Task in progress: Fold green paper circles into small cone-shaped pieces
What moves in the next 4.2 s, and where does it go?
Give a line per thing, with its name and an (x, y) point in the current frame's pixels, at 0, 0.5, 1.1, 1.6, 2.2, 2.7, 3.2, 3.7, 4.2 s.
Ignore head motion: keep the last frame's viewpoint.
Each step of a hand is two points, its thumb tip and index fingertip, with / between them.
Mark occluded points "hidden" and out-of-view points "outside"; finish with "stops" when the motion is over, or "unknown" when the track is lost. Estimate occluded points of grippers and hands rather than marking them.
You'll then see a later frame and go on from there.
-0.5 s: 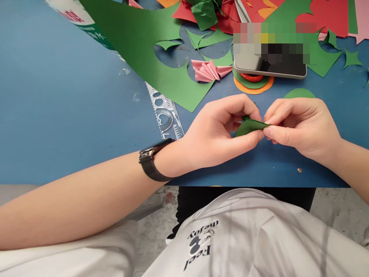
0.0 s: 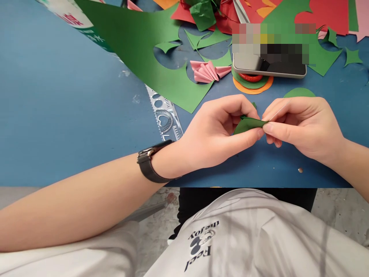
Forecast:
small folded green paper piece: (248, 125) (248, 122) (249, 119) (250, 120) (249, 119) (250, 115) (252, 116) (253, 120) (251, 124)
thin metal needle: hidden hidden hidden hidden hidden (275, 101) (277, 103) (278, 108) hidden
left hand: (274, 137)/(257, 131) (280, 136)/(254, 127) (279, 134)/(256, 125) (282, 139)/(257, 126) (265, 132)/(254, 124) (277, 128)/(251, 120) (273, 132)/(253, 119) (273, 135)/(256, 127) (263, 137)/(257, 133)
right hand: (255, 132)/(268, 132) (259, 131)/(265, 129) (261, 125)/(266, 129) (257, 129)/(269, 129) (264, 122)/(265, 125) (265, 117)/(265, 124) (261, 119)/(267, 122) (261, 127)/(269, 124) (261, 129)/(272, 133)

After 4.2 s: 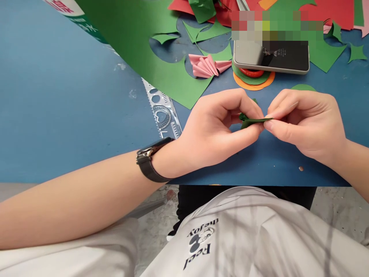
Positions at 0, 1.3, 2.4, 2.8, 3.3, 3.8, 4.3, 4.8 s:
small folded green paper piece: (251, 121) (253, 122) (254, 119) (254, 121) (252, 119) (250, 118) (254, 121) (261, 128)
thin metal needle: hidden (277, 105) (270, 110) (269, 113) (265, 112) (251, 100) (249, 101) (251, 109)
left hand: (264, 134)/(258, 130) (267, 136)/(261, 132) (280, 135)/(260, 120) (265, 132)/(262, 120) (268, 131)/(266, 119) (272, 116)/(251, 106) (261, 113)/(256, 111) (271, 120)/(257, 115)
right hand: (263, 126)/(274, 131) (265, 127)/(268, 130) (258, 127)/(272, 123) (259, 126)/(269, 126) (257, 123)/(271, 126) (265, 119)/(268, 127) (269, 115)/(273, 127) (262, 115)/(270, 125)

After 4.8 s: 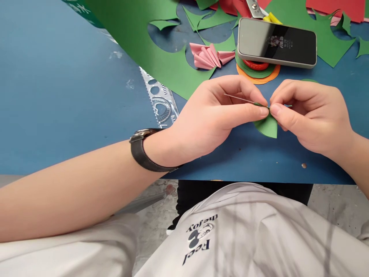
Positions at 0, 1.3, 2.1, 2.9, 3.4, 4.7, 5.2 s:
small folded green paper piece: (266, 123) (263, 134) (272, 92) (269, 81) (273, 80) (263, 82) (257, 94)
thin metal needle: (257, 102) (249, 112) (296, 66) (306, 73) (310, 74) (301, 78) (303, 79)
left hand: (277, 114)/(263, 109) (264, 122)/(268, 118) (275, 124)/(279, 76) (274, 111)/(263, 68) (280, 116)/(270, 61) (274, 99)/(262, 59) (273, 108)/(276, 78)
right hand: (267, 109)/(275, 120) (269, 125)/(273, 133) (271, 102)/(279, 104) (271, 95)/(284, 93) (271, 93)/(285, 99) (274, 90)/(279, 88) (266, 103)/(279, 102)

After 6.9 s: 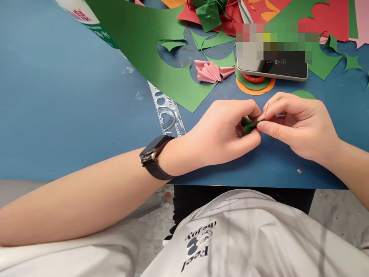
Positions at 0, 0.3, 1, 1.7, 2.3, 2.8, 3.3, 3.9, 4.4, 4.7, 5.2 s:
small folded green paper piece: (249, 125) (251, 122) (253, 126) (258, 126) (258, 121) (257, 125) (256, 131) (255, 126) stops
thin metal needle: (266, 112) (272, 107) (271, 113) (272, 111) (273, 109) (273, 112) (271, 118) (271, 112) (270, 120) (271, 116) (272, 115)
left hand: (253, 131)/(255, 133) (261, 128)/(255, 136) (258, 130)/(260, 137) (261, 132)/(263, 136) (261, 128)/(261, 133) (258, 129)/(261, 134) (258, 134)/(259, 139) (258, 130)/(255, 133) (254, 130)/(258, 135) (258, 128)/(259, 135) (255, 127)/(257, 134)
right hand: (254, 130)/(261, 128) (261, 125)/(262, 125) (262, 130)/(263, 131) (267, 129)/(271, 131) (265, 125)/(268, 126) (264, 128)/(270, 129) (265, 134)/(271, 135) (261, 130)/(263, 127) (263, 131)/(267, 134) (264, 128)/(264, 133) (263, 128)/(265, 133)

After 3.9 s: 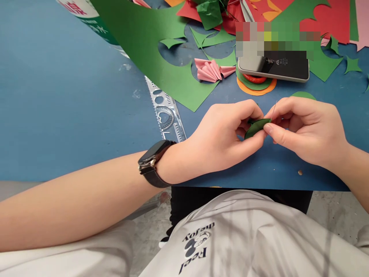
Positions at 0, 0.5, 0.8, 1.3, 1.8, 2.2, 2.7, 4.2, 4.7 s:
thin metal needle: (273, 113) (272, 121) (273, 117) (274, 117) (280, 113) hidden hidden hidden hidden
left hand: (259, 131)/(256, 135) (256, 131)/(259, 137) (260, 130)/(260, 137) (256, 128)/(259, 135) (262, 135)/(263, 136) (264, 128)/(263, 134) (265, 134)/(266, 136) (258, 131)/(261, 137) (259, 131)/(263, 137)
right hand: (263, 131)/(265, 128) (265, 132)/(268, 135) (266, 129)/(266, 135) (265, 129)/(267, 134) (267, 127)/(273, 131) (269, 127)/(277, 129) (266, 129)/(278, 131) (264, 131)/(274, 134) (261, 130)/(273, 132)

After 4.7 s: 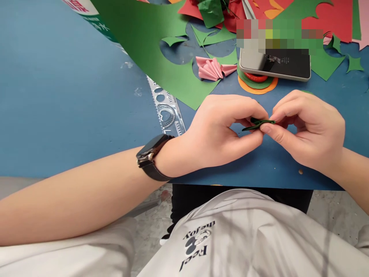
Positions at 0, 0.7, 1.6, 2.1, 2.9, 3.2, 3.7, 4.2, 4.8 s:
small folded green paper piece: (258, 124) (261, 124) (259, 121) (264, 123) (267, 123) (268, 126) (271, 132) (272, 135) (270, 137)
thin metal needle: hidden hidden (280, 114) (279, 116) (277, 120) (279, 125) hidden hidden hidden
left hand: (260, 130)/(264, 136) (260, 130)/(268, 134) (259, 128)/(261, 133) (257, 134)/(256, 134) (257, 134)/(261, 137) (259, 135)/(266, 141) (263, 142)/(263, 147) (264, 139)/(263, 145) (267, 140)/(263, 149)
right hand: (262, 129)/(274, 131) (270, 128)/(278, 133) (270, 124)/(272, 130) (266, 131)/(276, 133) (270, 131)/(276, 135) (271, 135)/(281, 139) (277, 133)/(273, 132) (272, 146)/(278, 138) (277, 135)/(279, 136)

